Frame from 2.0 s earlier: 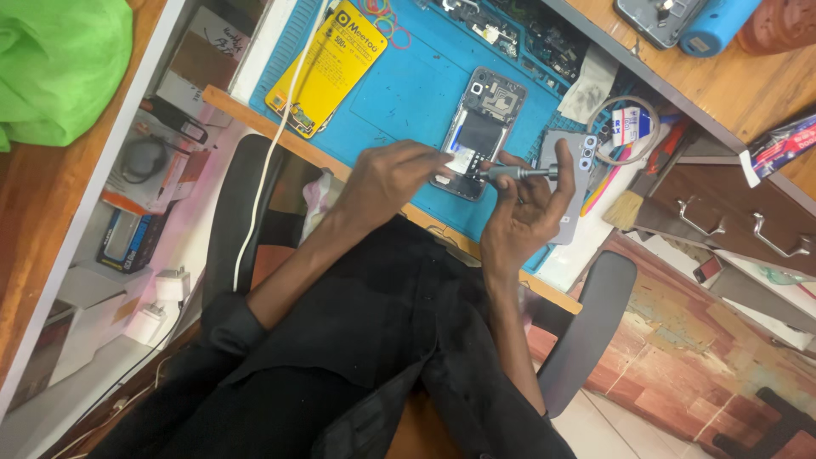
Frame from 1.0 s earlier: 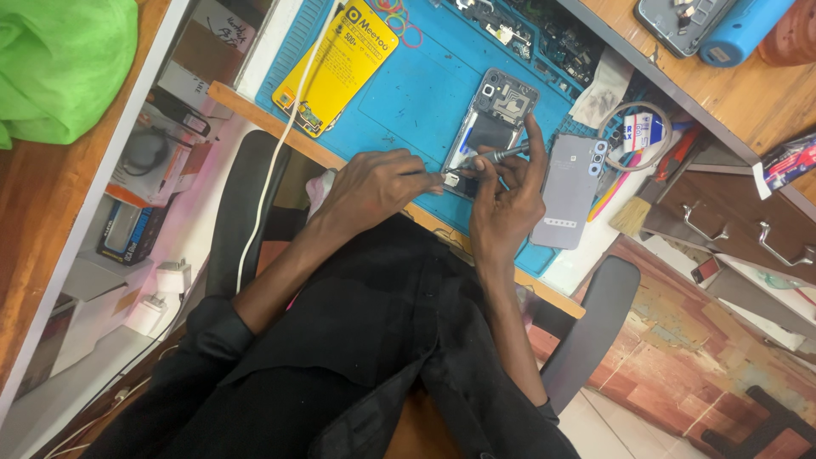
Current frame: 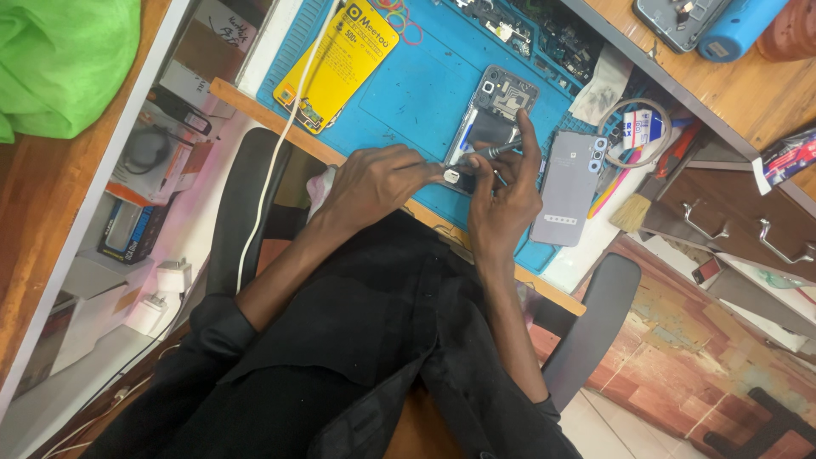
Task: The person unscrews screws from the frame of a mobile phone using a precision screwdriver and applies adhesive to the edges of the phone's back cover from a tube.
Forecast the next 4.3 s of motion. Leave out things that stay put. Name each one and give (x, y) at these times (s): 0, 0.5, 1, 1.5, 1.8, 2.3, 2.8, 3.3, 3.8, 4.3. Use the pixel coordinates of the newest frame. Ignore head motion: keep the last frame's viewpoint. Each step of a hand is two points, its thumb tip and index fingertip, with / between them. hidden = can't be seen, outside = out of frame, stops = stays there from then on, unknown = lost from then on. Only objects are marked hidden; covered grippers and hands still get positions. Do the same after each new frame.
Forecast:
gray precision screwdriver: (487, 154) (489, 156) (492, 155) (491, 157) (492, 158) (489, 162) (477, 162) (450, 166) stops
right hand: (475, 154)/(526, 114) (473, 157)/(529, 118) (478, 155)/(538, 119) (476, 158)/(531, 119) (477, 157)/(533, 119) (485, 165)/(525, 132) (470, 162)/(509, 125) (468, 172)/(454, 150) (468, 183)/(457, 153) (455, 176)/(456, 146)

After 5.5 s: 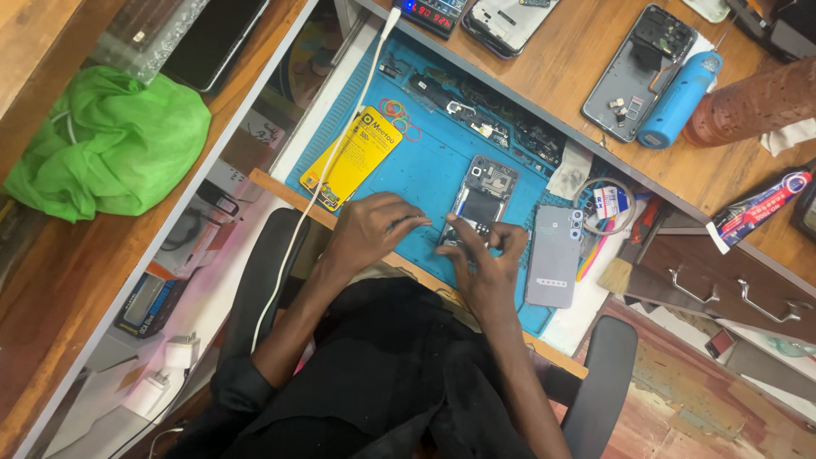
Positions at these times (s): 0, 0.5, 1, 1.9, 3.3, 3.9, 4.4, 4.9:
gray precision screwdriver: (453, 237) hidden hidden (464, 208) (460, 212) (480, 242) (476, 245) hidden
left hand: (424, 221)/(420, 214) (423, 221)/(421, 213) (421, 220)/(420, 211) (421, 223)/(422, 214) (420, 221)/(421, 214) (416, 213)/(420, 202) (408, 191)/(405, 184) (385, 183)/(390, 166)
right hand: (448, 251)/(456, 218) (463, 245)/(443, 220) (462, 245)/(446, 220) (450, 214)/(496, 180) (448, 220)/(490, 186) (474, 250)/(509, 217) (466, 253)/(492, 221) (465, 261)/(454, 235)

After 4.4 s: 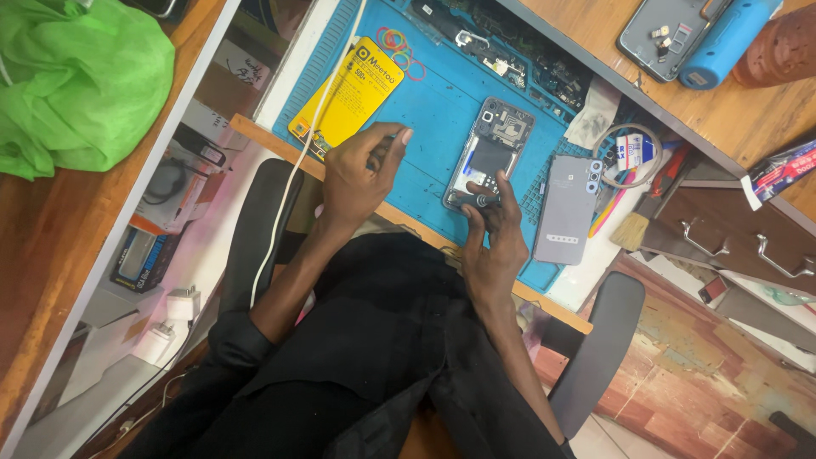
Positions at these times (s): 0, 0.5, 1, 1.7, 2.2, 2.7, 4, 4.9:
gray precision screwdriver: (483, 200) hidden hidden hidden hidden hidden (457, 143) (469, 142)
left hand: (408, 137)/(405, 129) (382, 127)/(387, 106) (383, 127)/(389, 110) (390, 131)/(396, 115) (392, 134)/(399, 116) (391, 136)/(399, 119) (418, 160)/(414, 131) (417, 164)/(418, 150)
right hand: (471, 208)/(503, 173) (470, 216)/(459, 189) (466, 205)/(473, 178) (462, 213)/(448, 191) (454, 211)/(464, 179) (460, 214)/(444, 186) (447, 150)/(496, 106) (456, 146)/(509, 108)

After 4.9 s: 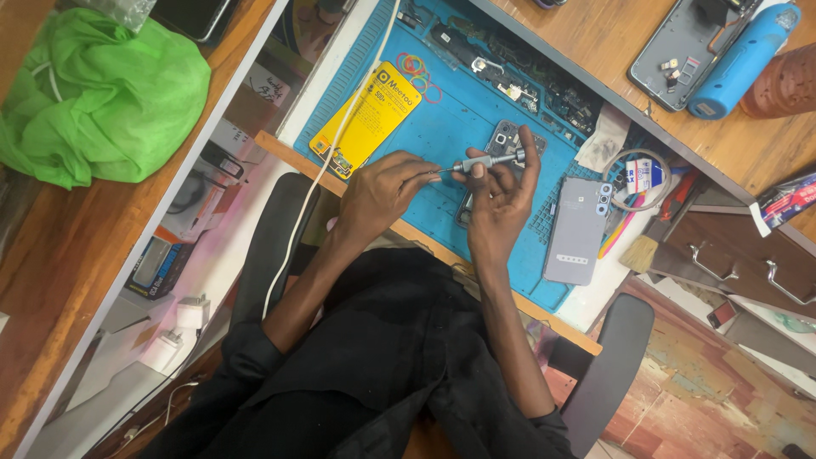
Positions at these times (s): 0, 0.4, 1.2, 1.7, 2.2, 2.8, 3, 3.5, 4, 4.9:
gray precision screwdriver: (485, 161) (489, 165) (536, 228) (530, 228) (525, 228) (531, 229) (531, 229) (526, 228) (515, 228) (499, 229)
left hand: (434, 180)/(435, 167) (435, 183)/(434, 169) (466, 219)/(466, 214) (469, 227)/(463, 219) (467, 236)/(468, 225) (471, 238)/(479, 232) (471, 240)/(476, 232) (472, 241)/(479, 232) (468, 236)/(472, 231) (467, 213)/(467, 208)
right hand: (472, 164)/(524, 130) (480, 165)/(530, 133) (519, 229)/(576, 204) (514, 229)/(572, 203) (510, 230)/(566, 205) (516, 232)/(573, 206) (516, 230)/(573, 206) (513, 228)/(570, 203) (508, 233)/(548, 207) (502, 246)/(506, 218)

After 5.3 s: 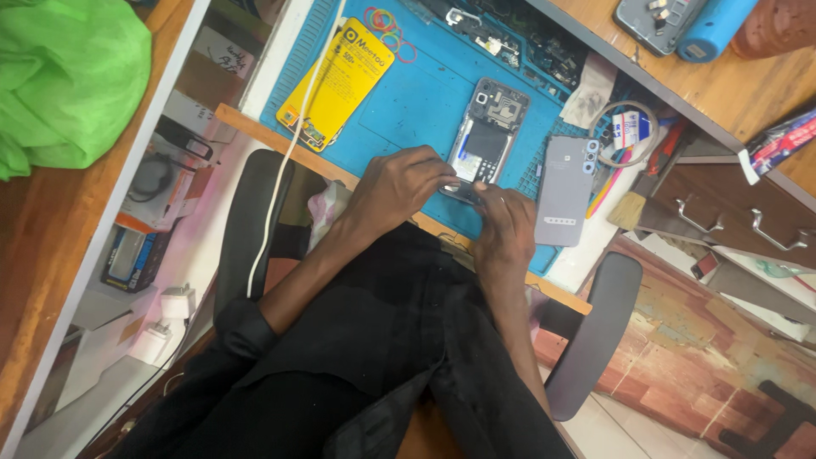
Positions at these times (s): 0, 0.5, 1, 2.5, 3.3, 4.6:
gray precision screwdriver: (481, 194) (477, 194) (472, 194) (516, 177) (518, 179) (568, 139)
left hand: (449, 180)/(449, 174) (446, 179)/(450, 174) (439, 192)/(454, 188) (462, 189)/(460, 180) (463, 189)/(460, 178) (473, 174)/(484, 147)
right hand: (482, 202)/(480, 181) (496, 205)/(501, 174) (494, 203)/(481, 185) (507, 180)/(565, 149) (508, 182)/(567, 150) (549, 136)/(618, 121)

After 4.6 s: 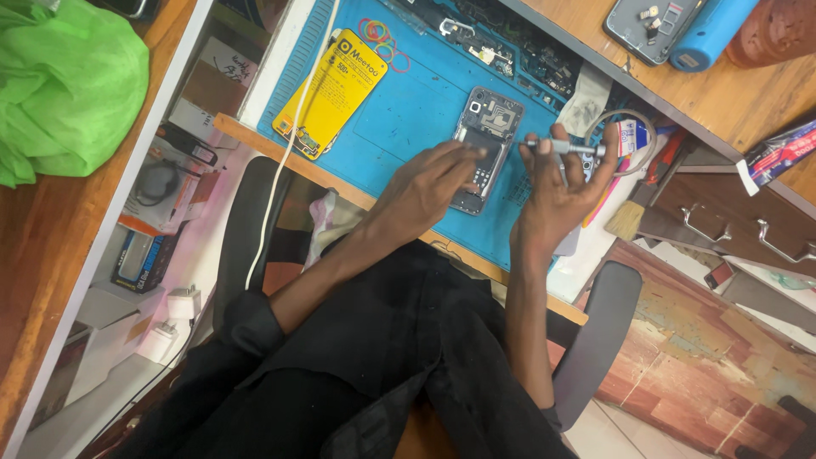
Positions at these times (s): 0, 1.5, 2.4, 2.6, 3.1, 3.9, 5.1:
gray precision screwdriver: (561, 148) (561, 147) (532, 139) (517, 133) (519, 136) (531, 133) (556, 143)
left hand: (467, 182)/(478, 156) (482, 168)/(490, 144) (472, 164)/(493, 139) (472, 163)/(490, 139) (480, 165)/(491, 138) (479, 159)/(469, 152) (480, 164)/(471, 154)
right hand: (542, 145)/(611, 130) (540, 148)/(606, 129) (519, 145)/(565, 105) (512, 144)/(528, 104) (529, 144)/(527, 104) (529, 148)/(543, 113) (538, 149)/(618, 127)

